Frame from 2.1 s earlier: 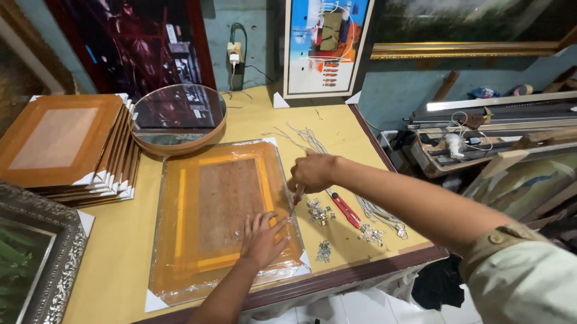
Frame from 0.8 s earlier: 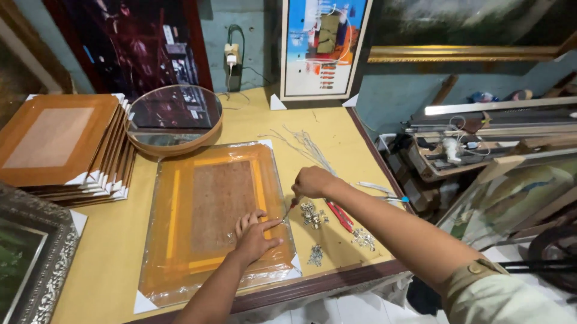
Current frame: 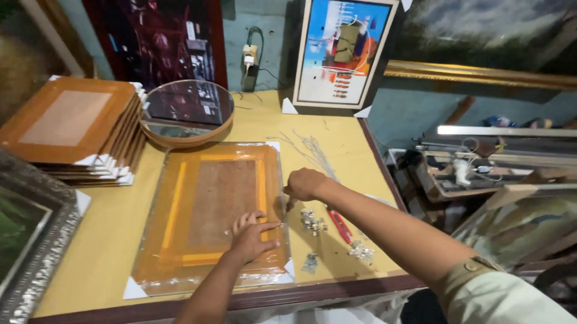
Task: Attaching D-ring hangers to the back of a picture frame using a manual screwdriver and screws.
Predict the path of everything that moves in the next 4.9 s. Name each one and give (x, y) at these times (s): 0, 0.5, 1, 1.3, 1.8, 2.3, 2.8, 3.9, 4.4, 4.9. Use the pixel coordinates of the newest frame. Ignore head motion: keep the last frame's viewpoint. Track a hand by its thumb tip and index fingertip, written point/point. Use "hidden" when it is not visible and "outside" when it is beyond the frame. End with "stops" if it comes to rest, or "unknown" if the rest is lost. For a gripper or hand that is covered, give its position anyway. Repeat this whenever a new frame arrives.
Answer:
right hand: (283, 193)/(289, 202) (294, 205)/(289, 210) (289, 200)/(299, 196) (294, 207)/(289, 212) (287, 197)/(291, 203) (296, 213)/(288, 215) (286, 213)/(287, 195) (297, 217)/(288, 216) (289, 212)/(294, 194) (281, 200)/(288, 206)

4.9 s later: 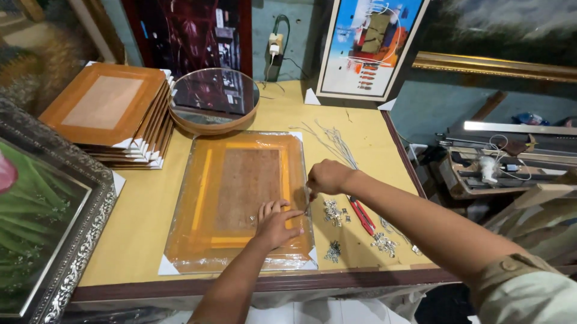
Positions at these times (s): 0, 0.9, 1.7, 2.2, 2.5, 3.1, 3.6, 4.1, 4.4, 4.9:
right hand: (309, 188)/(315, 194) (305, 191)/(308, 191) (316, 191)/(320, 190) (331, 196)/(319, 200) (308, 194)/(314, 191) (312, 199)/(312, 202) (333, 194)/(318, 185) (317, 186)/(320, 192) (326, 196)/(324, 186) (309, 184)/(312, 186)

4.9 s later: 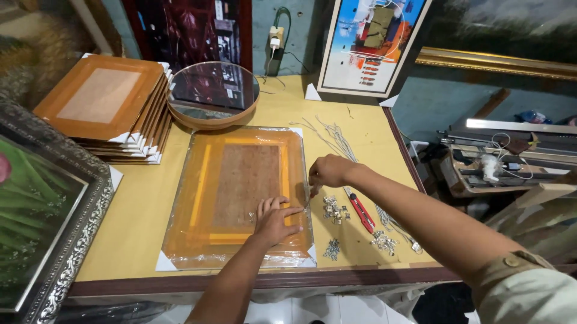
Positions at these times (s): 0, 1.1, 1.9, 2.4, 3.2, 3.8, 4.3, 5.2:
right hand: (309, 180)/(312, 182) (329, 190)/(321, 186) (327, 186)/(316, 184) (312, 183)/(315, 185) (305, 185)/(312, 189) (315, 184)/(319, 190) (322, 192)/(318, 195) (315, 192)/(312, 195)

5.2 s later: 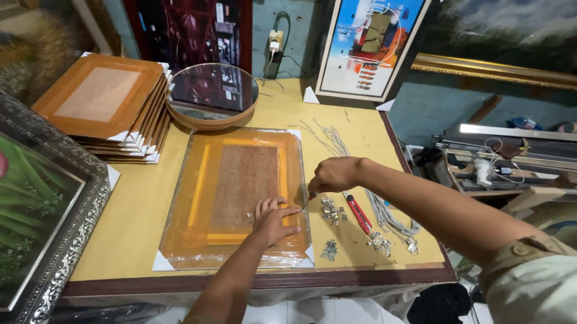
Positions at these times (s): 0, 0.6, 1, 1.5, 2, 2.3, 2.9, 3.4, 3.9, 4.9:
right hand: (314, 193)/(311, 196) (322, 190)/(315, 195) (307, 188)/(309, 187) (319, 195)/(314, 200) (313, 181)/(317, 194) (322, 195)/(317, 197) (324, 188)/(315, 186) (309, 189)/(309, 193) (328, 193)/(318, 195) (308, 183)/(313, 189)

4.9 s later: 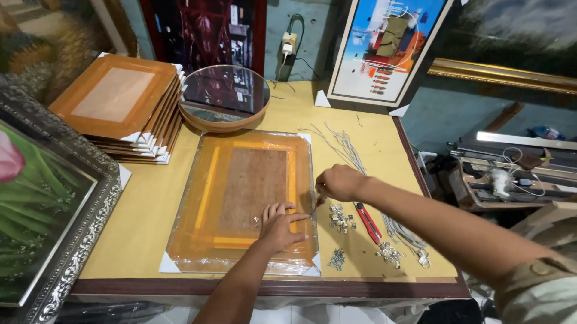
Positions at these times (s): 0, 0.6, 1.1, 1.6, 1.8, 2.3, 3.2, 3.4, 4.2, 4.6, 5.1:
screwdriver with red and dark handle: (321, 200) (320, 203) (324, 204) (328, 198) (328, 198) (320, 198) (328, 201) (323, 203) (348, 229) (292, 224) (275, 216)
left hand: (307, 238)/(305, 218) (307, 238)/(306, 218) (307, 239)/(306, 219) (308, 238)/(305, 219) (307, 238)/(306, 219) (307, 238)/(306, 218) (307, 237)/(307, 217) (308, 239)/(307, 218) (303, 230)/(295, 200) (239, 225)/(238, 211) (253, 222)/(253, 217)
right hand: (317, 191)/(321, 197) (322, 204)/(324, 203) (340, 203)/(326, 203) (327, 183)/(334, 189) (339, 199)/(326, 186) (316, 190)/(319, 193) (329, 189)/(331, 201) (337, 201)/(327, 204) (360, 237)/(356, 244) (296, 246)/(304, 229) (276, 236)/(285, 223)

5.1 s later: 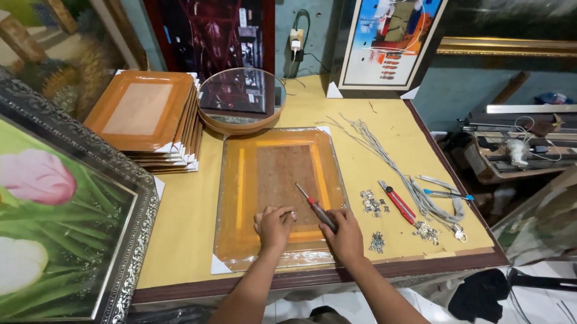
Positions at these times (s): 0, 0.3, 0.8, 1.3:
screwdriver with red and dark handle: (316, 207) (317, 204) (315, 198) (310, 195)
left hand: (294, 216)/(293, 211) (293, 216)/(294, 215) (298, 220)/(296, 216) (279, 206)/(282, 206)
right hand: (321, 226)/(327, 213) (321, 225)/(328, 205) (313, 218)/(308, 207) (289, 212)/(287, 213)

